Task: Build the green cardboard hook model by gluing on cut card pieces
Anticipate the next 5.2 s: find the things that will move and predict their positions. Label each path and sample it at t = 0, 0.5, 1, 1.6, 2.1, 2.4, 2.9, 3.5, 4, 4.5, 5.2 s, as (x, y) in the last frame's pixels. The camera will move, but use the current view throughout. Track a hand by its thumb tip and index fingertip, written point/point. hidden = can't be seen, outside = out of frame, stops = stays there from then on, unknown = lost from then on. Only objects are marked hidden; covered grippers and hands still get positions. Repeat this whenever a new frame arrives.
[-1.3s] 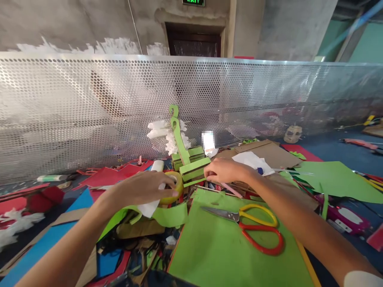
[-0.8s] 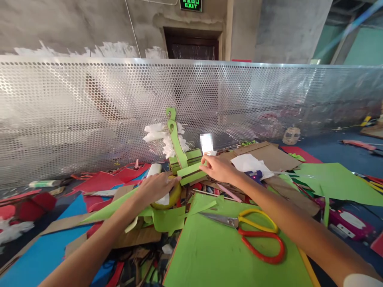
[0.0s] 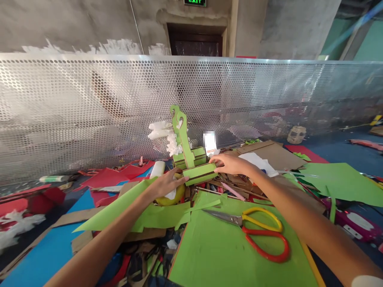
blue hot glue gun: (261, 177) (261, 177) (261, 177) (261, 177) (261, 177) (261, 177) (261, 177) (261, 177) (261, 177) (261, 177) (258, 165)
left hand: (187, 176)/(181, 172) (188, 182)/(181, 172) (188, 183)/(181, 173) (188, 183)/(180, 171) (187, 182)/(180, 172) (187, 184)/(180, 173) (187, 183)/(181, 173) stops
right hand: (215, 171)/(210, 164) (222, 165)/(219, 165) (220, 167)/(218, 169) (233, 178)/(234, 181) (226, 160)/(234, 164) (224, 161)/(225, 165) (225, 168)/(226, 168) (214, 177)/(210, 164) (226, 169)/(224, 164) (255, 184)/(268, 188) (256, 170)/(252, 169)

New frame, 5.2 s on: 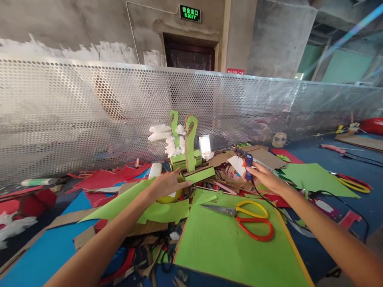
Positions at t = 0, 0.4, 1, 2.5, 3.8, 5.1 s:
blue hot glue gun: (248, 162) (234, 160) (208, 168) (208, 168) (213, 166) (228, 160)
right hand: (246, 168)/(242, 168) (231, 166)/(232, 166) (204, 174)/(211, 180) (205, 173)/(212, 178) (210, 169)/(218, 177) (224, 163)/(233, 171)

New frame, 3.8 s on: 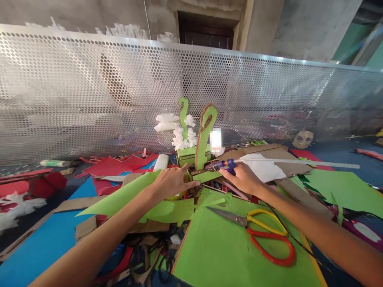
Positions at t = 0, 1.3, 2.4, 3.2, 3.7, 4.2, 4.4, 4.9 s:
blue hot glue gun: (225, 166) (244, 160) (244, 160) (234, 162) (215, 166) (238, 160) (241, 162) (250, 176)
right hand: (220, 169)/(229, 178) (238, 163)/(247, 172) (238, 164)/(247, 172) (228, 166)/(238, 174) (210, 171)/(219, 178) (233, 162)/(243, 173) (236, 164)/(240, 173) (249, 184)/(254, 185)

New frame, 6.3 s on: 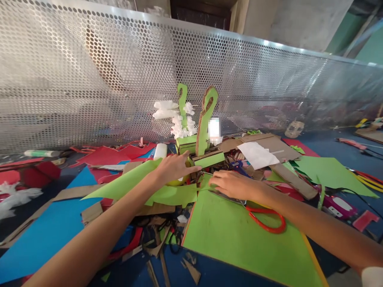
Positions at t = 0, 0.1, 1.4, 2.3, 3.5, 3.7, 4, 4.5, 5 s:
narrow green card strip: (209, 188) (209, 186) (205, 154) stops
right hand: (216, 187)/(210, 187) (219, 187)/(210, 188) (216, 149)/(210, 151) (213, 149)/(208, 154) (212, 165)/(211, 162) (214, 158)/(210, 162) (215, 152)/(211, 155) (216, 152)/(211, 156) (198, 169)/(195, 159)

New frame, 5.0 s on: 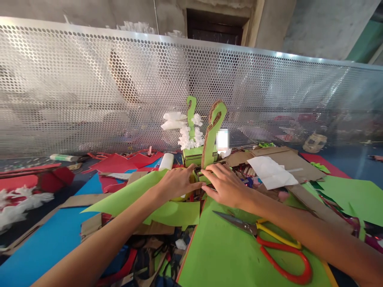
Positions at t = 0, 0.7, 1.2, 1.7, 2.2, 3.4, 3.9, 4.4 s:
right hand: (202, 186)/(200, 174) (216, 171)/(210, 166) (230, 167)/(229, 169) (233, 164)/(228, 167) (232, 161)/(229, 164) (219, 181)/(212, 172) (205, 184)/(200, 171) (205, 183)/(198, 173)

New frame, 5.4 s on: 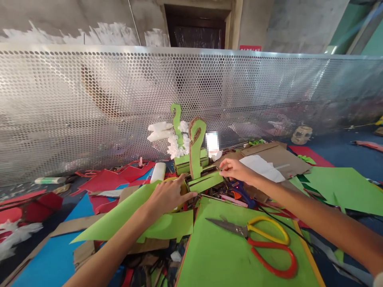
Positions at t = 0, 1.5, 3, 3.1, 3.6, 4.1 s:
left hand: (196, 191)/(184, 174) (192, 189)/(188, 178) (190, 189)/(188, 181) (191, 189)/(188, 181) (189, 188)/(187, 181) (193, 187)/(188, 181)
right hand: (216, 174)/(220, 169) (213, 171)/(215, 168) (206, 171)/(209, 168) (206, 173)/(207, 168) (201, 172)/(206, 168) (201, 175)/(208, 168)

